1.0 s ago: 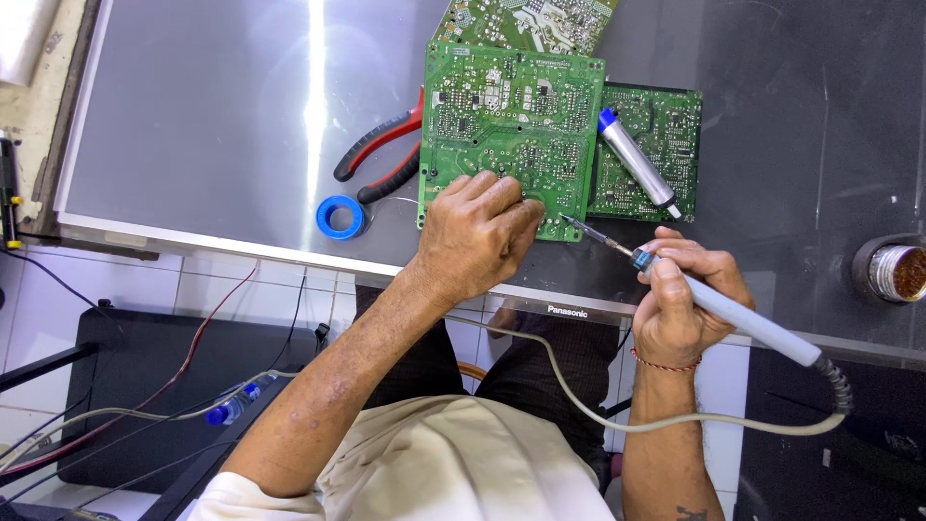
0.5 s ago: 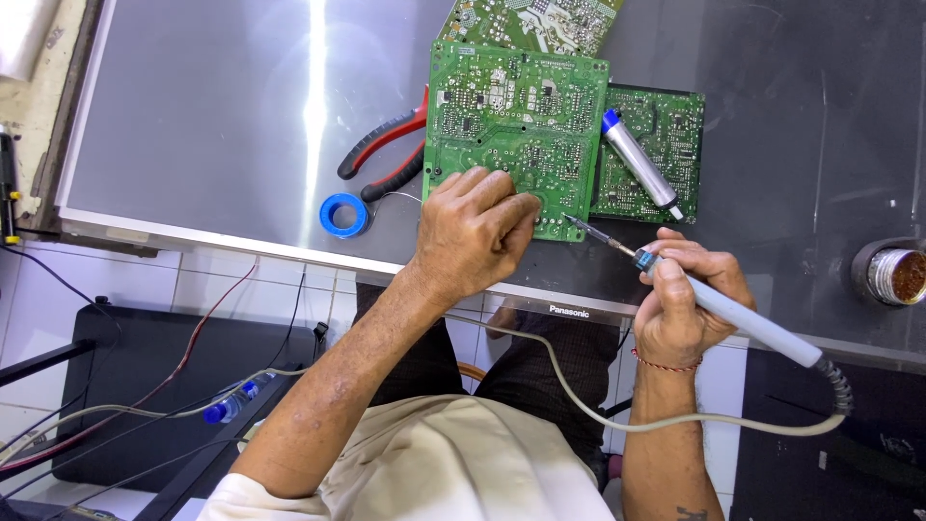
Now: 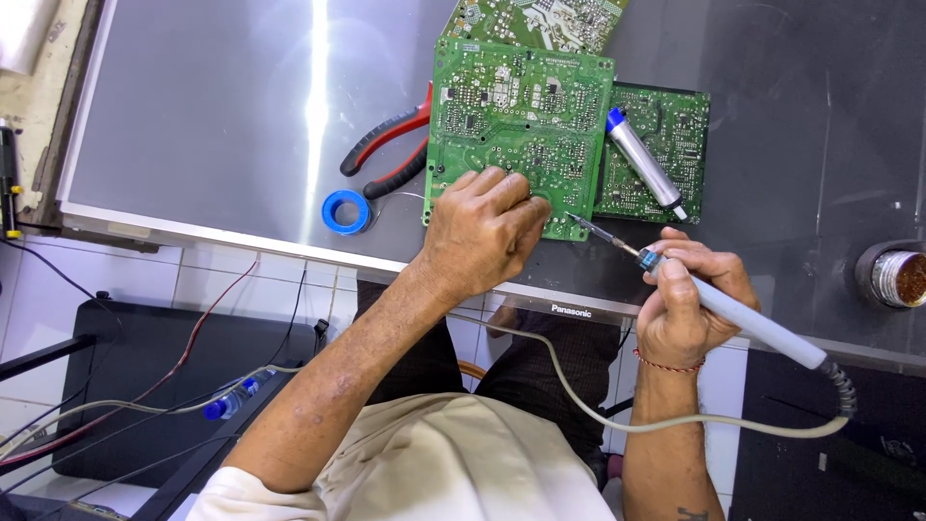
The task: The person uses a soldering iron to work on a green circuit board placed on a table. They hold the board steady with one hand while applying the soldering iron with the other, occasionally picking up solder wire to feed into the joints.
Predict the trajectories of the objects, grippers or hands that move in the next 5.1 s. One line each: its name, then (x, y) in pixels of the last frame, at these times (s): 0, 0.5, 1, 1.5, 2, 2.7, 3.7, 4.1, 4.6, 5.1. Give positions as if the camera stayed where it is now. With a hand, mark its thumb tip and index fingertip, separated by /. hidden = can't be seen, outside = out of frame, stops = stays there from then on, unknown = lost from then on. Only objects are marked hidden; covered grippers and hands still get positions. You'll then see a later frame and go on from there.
soldering iron with pale blue handle: (712, 298) (712, 298) (712, 298) (712, 300) (694, 304) stops
left hand: (538, 214)/(538, 216) (542, 212)/(538, 215) (531, 205)/(532, 207) (524, 201)/(531, 210) (528, 202)/(530, 213) (540, 205)/(536, 212) (533, 203)/(534, 212) (540, 205)/(538, 213) (544, 208)/(541, 210) (540, 196)/(535, 194)

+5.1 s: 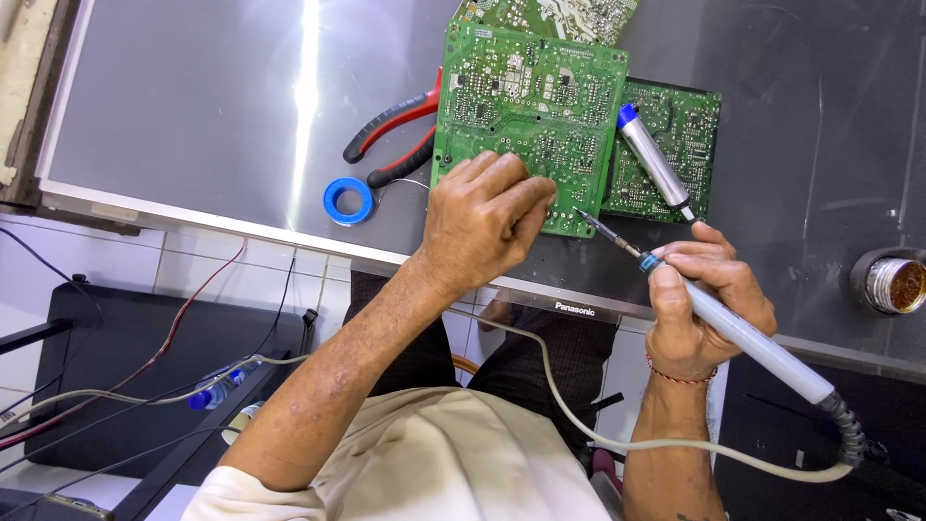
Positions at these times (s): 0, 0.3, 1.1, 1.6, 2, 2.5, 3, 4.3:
soldering iron with pale blue handle: (705, 305) (705, 307) (695, 311) (687, 304) (681, 302) stops
left hand: (554, 192)/(549, 190) (539, 190)/(535, 186) (528, 202)/(527, 205) (519, 209)/(523, 216) (518, 212)/(521, 218) (519, 212)/(521, 219) (520, 209)/(521, 217) (521, 205)/(523, 212)
right hand: (668, 267)/(675, 268) (670, 268)/(676, 270) (657, 273)/(666, 273) (651, 266)/(657, 269) (644, 265)/(650, 264) stops

